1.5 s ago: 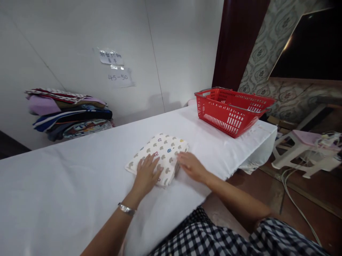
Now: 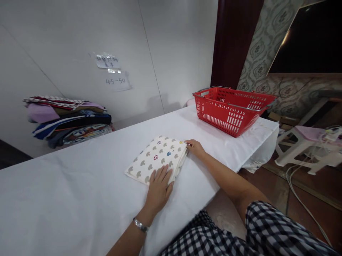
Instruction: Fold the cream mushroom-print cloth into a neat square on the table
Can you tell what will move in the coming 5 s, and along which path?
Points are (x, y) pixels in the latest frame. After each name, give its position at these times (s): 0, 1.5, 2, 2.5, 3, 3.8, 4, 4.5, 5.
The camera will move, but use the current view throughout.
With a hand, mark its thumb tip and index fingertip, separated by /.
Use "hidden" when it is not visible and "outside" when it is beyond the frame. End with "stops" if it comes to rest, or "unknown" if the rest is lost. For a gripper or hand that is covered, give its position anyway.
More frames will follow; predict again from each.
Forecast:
left hand: (171, 182)/(173, 170) (178, 164)/(176, 164) (177, 163)/(177, 166) (179, 164)/(177, 165) (178, 163)/(177, 165) (177, 166)/(178, 166) (177, 166)/(177, 167) (177, 173)/(180, 166) (180, 181)/(182, 169)
right hand: (187, 146)/(183, 143) (187, 149)/(182, 149) (187, 149)/(182, 149) (188, 150)/(183, 149) (186, 149)/(182, 148) (187, 149)/(182, 148) (187, 150)/(182, 149) (177, 158)/(173, 154) (173, 152)/(173, 145)

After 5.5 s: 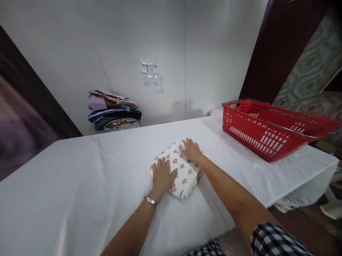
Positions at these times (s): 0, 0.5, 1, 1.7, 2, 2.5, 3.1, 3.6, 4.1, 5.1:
cream mushroom-print cloth: (177, 166) (177, 167) (180, 170) (174, 158) (173, 158) (172, 159) (172, 162) (170, 161) stops
left hand: (175, 168)/(170, 159) (171, 164)/(166, 157) (158, 165)/(154, 163) (156, 180)/(153, 165) (154, 177)/(154, 164) (150, 178)/(151, 166) (150, 179)/(154, 167) (167, 165)/(162, 157) (169, 149)/(164, 143) (181, 148)/(181, 151)
right hand: (181, 150)/(183, 142) (182, 152)/(184, 145) (187, 153)/(193, 150) (182, 147)/(182, 143) (185, 180)/(182, 171) (187, 179)/(182, 171) (187, 180)/(182, 173) (188, 180)/(182, 174) (187, 181)/(181, 174) (194, 151)/(190, 150)

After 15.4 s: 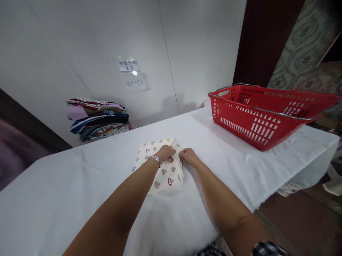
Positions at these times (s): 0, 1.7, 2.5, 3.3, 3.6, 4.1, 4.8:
right hand: (181, 155)/(182, 157) (174, 157)/(176, 158) (176, 156)/(175, 156) (174, 161)/(175, 159) (174, 162)/(175, 160) (174, 161)/(172, 159) (166, 155)/(169, 147)

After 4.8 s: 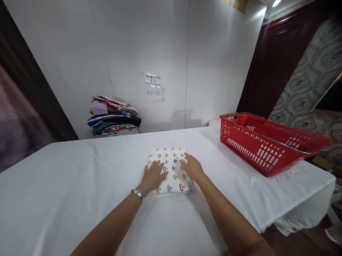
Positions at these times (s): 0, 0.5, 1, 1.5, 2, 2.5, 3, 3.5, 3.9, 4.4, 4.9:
cream mushroom-print cloth: (168, 170) (171, 171) (171, 170) (168, 170) (168, 171) (150, 175) (146, 180) stops
left hand: (165, 172)/(164, 164) (167, 174)/(165, 165) (167, 172)/(166, 164) (167, 171)/(166, 165) (158, 168)/(152, 161) (134, 172)/(130, 166) (169, 198)/(166, 198) (168, 195)/(167, 198) (169, 194)/(166, 198) (162, 190)/(164, 187) (165, 189)/(165, 191)
right hand: (179, 161)/(181, 155) (176, 158)/(180, 152) (179, 156)/(180, 151) (179, 182)/(181, 170) (194, 188)/(193, 182) (178, 194)/(177, 192) (173, 196)/(173, 195) (172, 197)/(172, 198) (172, 198)/(170, 199) (172, 195)/(171, 196) (169, 194)/(168, 194)

